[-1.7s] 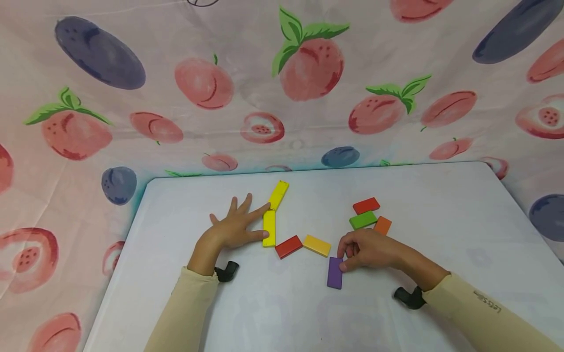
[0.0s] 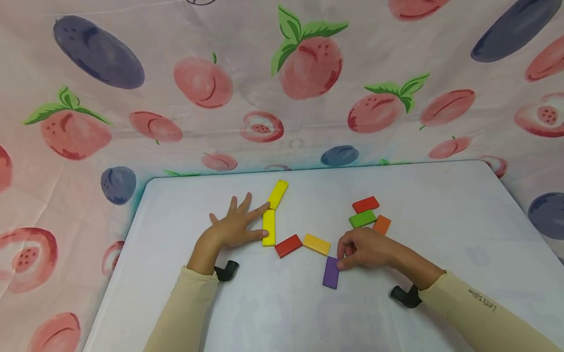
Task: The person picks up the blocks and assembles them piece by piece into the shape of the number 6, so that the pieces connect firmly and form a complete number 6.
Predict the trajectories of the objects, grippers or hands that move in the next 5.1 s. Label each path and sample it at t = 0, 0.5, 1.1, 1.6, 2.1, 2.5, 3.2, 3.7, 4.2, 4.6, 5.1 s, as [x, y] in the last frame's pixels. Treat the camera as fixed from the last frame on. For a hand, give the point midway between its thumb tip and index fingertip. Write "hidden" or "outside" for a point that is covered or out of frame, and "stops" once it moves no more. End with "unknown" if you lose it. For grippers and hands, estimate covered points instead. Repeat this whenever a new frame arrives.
right hand: [340, 263] [340, 262] [341, 261] [340, 262] [340, 262] [340, 262] [341, 262] [340, 257] [364, 231] [376, 224] [376, 226]

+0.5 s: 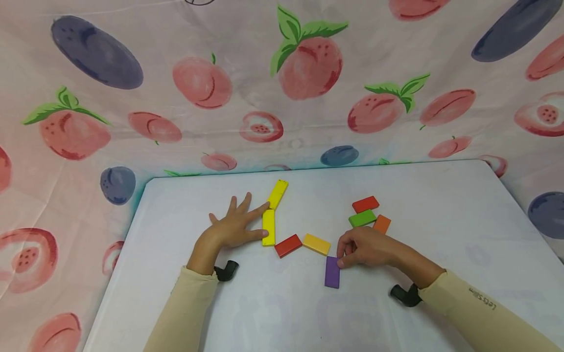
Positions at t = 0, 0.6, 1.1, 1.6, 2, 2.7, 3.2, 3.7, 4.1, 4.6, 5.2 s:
right hand: [340, 262] [340, 261] [340, 262] [340, 262] [340, 262] [341, 262] [339, 257] [363, 232] [376, 224] [376, 226] [378, 228]

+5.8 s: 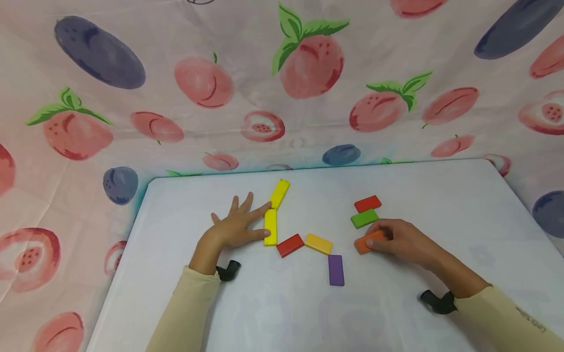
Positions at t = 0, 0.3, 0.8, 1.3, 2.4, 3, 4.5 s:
orange block: [370, 242] [359, 249] [338, 264] [320, 281] [314, 289] [315, 292] [318, 293]
right hand: [366, 242] [359, 247] [344, 260] [327, 275] [320, 282] [319, 287] [326, 291]

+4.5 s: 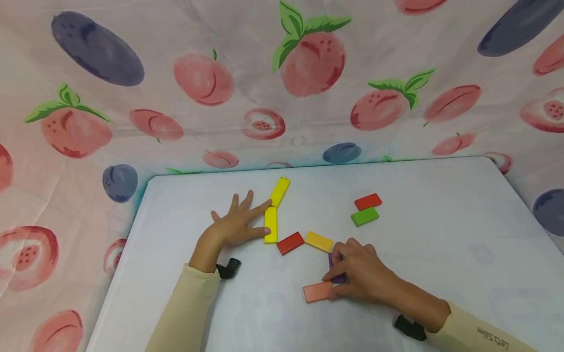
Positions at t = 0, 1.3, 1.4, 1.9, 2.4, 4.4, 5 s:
right hand: [326, 290] [336, 271] [333, 275] [325, 294] [324, 295] [338, 258] [363, 225]

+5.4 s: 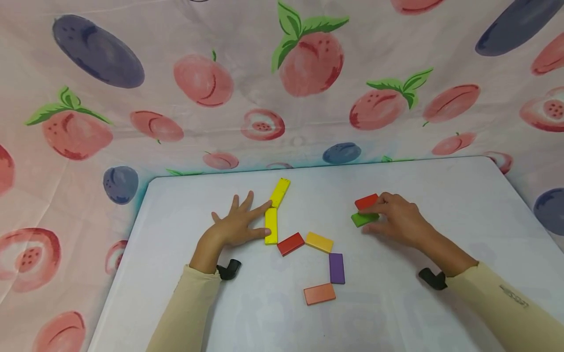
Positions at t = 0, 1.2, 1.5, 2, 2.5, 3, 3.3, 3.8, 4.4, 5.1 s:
green block: [365, 218] [365, 231] [360, 232] [341, 233] [311, 255] [296, 269] [289, 277] [285, 283] [285, 284] [286, 288]
right hand: [363, 223] [361, 236] [356, 237] [341, 232] [315, 254] [298, 268] [292, 276] [286, 282] stops

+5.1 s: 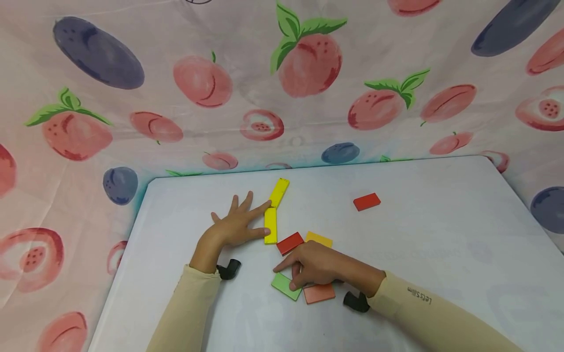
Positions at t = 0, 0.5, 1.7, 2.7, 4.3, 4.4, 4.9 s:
red block: [367, 201] [367, 201] [367, 201] [366, 201] [362, 211] [358, 212] [337, 225]
right hand: [283, 280] [285, 282] [290, 263] [361, 195] [364, 212] [361, 214] [334, 221]

